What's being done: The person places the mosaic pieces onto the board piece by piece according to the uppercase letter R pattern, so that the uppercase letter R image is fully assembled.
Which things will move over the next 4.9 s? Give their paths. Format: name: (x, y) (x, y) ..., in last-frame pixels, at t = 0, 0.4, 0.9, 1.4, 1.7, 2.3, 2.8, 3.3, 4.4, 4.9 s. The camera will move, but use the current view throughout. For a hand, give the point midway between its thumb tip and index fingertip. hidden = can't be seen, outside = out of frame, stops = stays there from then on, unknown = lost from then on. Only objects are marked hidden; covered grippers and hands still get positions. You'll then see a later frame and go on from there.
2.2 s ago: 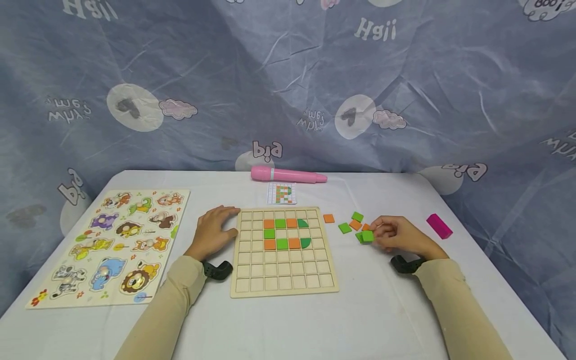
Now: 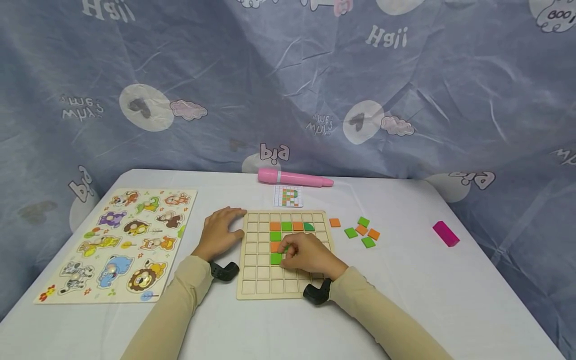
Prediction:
right hand: (288, 262) (288, 263) (298, 253) (333, 240) (352, 236) (371, 232) (385, 227) (388, 231) (387, 233) (375, 233)

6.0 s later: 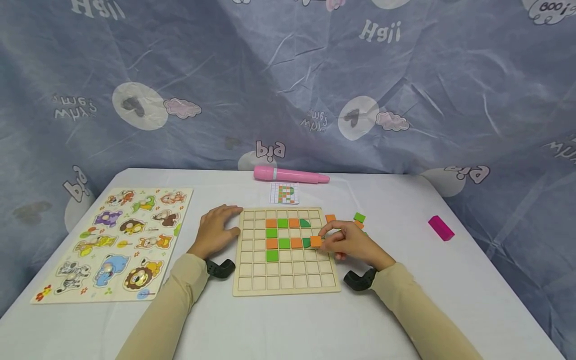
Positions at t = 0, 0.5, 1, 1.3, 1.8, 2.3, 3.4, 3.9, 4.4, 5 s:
orange square mosaic tile: (316, 241) (299, 250) (287, 254) stops
orange square mosaic tile: (330, 217) (330, 217) (330, 217) (330, 217) (330, 217) (330, 217) (330, 217) (330, 218) (331, 217) (324, 227)
right hand: (328, 244) (310, 251) (299, 254) (296, 256) (295, 257) (313, 234) (343, 216) (341, 219) (342, 219) (336, 229)

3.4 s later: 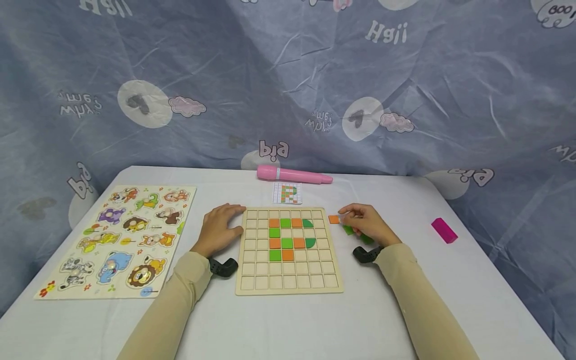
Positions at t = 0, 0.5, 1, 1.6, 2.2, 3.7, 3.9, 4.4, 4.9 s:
orange square mosaic tile: (334, 219) (333, 219) (334, 218) (327, 228) (311, 239) (276, 267) stops
right hand: (346, 217) (344, 220) (345, 220) (339, 230) (323, 242) (289, 269) (289, 269) (287, 270) (292, 263)

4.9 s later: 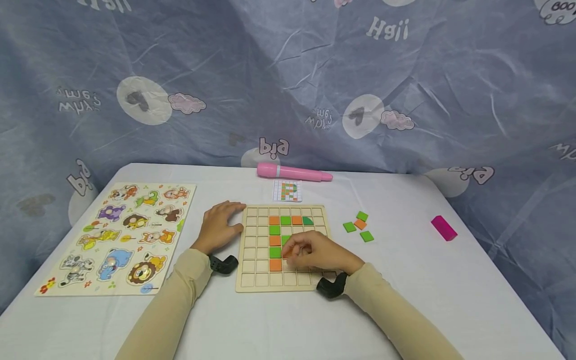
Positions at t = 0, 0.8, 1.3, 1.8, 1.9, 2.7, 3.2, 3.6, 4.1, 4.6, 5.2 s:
green square mosaic tile: (367, 236) (367, 236) (367, 236) (367, 236) (367, 236) (366, 235) (356, 232) (338, 226) (318, 227) (312, 229) (309, 229)
right hand: (293, 260) (346, 235) (376, 229) (379, 232) (380, 233) (378, 238) (367, 234) (349, 229) (328, 228) (322, 230) (320, 230)

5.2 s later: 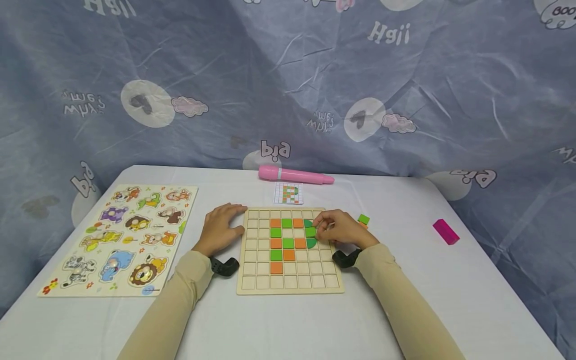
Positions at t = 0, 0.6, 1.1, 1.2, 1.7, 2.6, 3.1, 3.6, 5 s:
green square mosaic tile: (350, 230) (350, 230) (350, 230) (350, 230) (350, 230) (350, 230) (348, 228) (331, 231) (280, 277)
right hand: (321, 233) (325, 229) (347, 222) (352, 222) (366, 221) (361, 229) (360, 230) (343, 233) (292, 280)

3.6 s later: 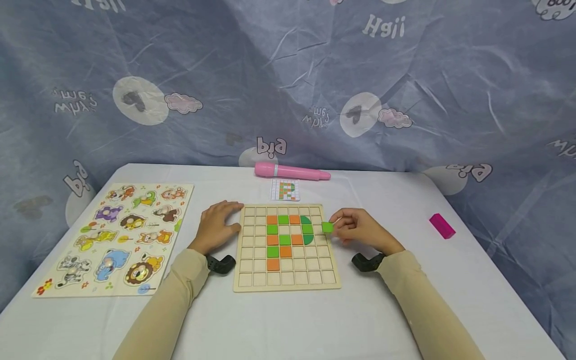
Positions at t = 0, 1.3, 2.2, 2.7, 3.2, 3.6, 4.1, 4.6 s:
green square mosaic tile: (328, 227) (277, 274) (274, 278) stops
right hand: (339, 229) (289, 277) (285, 282) (288, 274) (312, 241) (338, 222) (367, 212) (374, 215)

